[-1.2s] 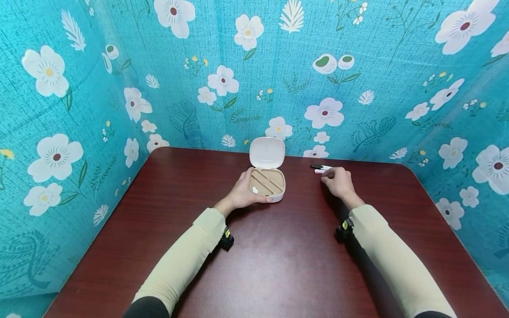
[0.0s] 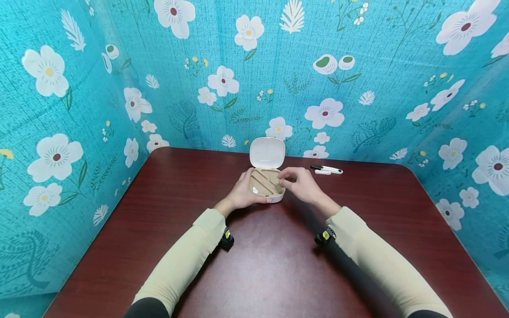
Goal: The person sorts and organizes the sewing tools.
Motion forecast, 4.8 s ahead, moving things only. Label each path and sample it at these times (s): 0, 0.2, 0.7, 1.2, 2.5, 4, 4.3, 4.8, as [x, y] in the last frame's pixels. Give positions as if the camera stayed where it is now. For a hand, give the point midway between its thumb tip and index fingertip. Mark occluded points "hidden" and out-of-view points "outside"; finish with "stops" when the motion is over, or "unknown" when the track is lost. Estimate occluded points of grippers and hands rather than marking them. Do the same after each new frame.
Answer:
gold thimble ring: [281, 181] [273, 183] [267, 186] [262, 190] stops
right hand: [283, 180] [276, 183] [265, 192] [272, 189] [314, 174] [326, 174] [326, 175] [321, 175]

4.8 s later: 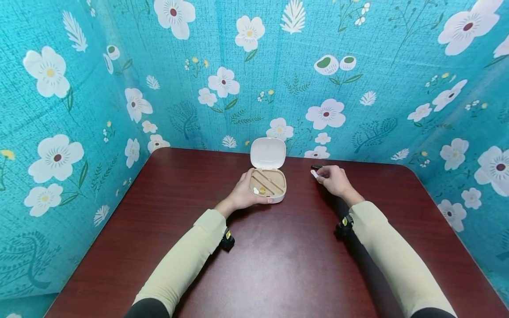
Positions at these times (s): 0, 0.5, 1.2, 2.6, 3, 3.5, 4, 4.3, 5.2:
small white needle tube: [316, 175] [305, 174] [283, 173] [274, 175] stops
right hand: [322, 176] [312, 175] [288, 173] [282, 173] [294, 170] [305, 170] [318, 165] [323, 165] [327, 171]

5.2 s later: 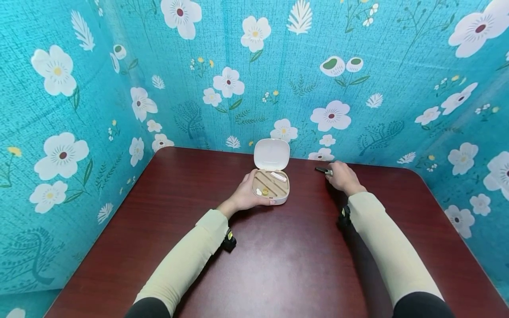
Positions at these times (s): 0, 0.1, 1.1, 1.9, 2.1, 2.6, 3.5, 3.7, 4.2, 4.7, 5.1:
black and white thread snips: [328, 172] [328, 173] [318, 177] [303, 175] [299, 175] [287, 175] [276, 177] [274, 178] [270, 182] stops
right hand: [332, 173] [332, 174] [322, 174] [307, 171] [301, 171] [291, 172] [281, 176] [279, 177] [278, 184] [276, 184] [286, 169]

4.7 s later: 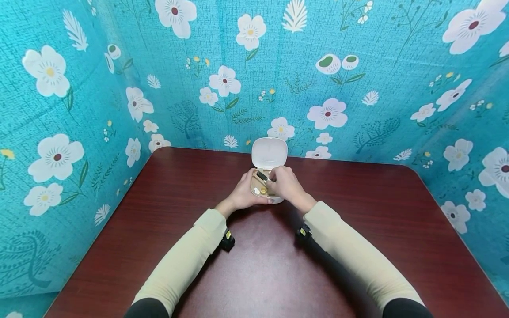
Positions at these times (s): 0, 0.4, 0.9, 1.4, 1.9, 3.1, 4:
white hinged sewing box lid: [270, 154] [270, 154] [270, 153] [271, 154] [270, 159] [270, 165] [269, 176]
left hand: [270, 185] [267, 179] [260, 154] [262, 153] [264, 159] [266, 164] [264, 179]
right hand: [273, 183] [283, 167] [292, 148] [288, 150] [286, 158] [282, 167] [284, 178]

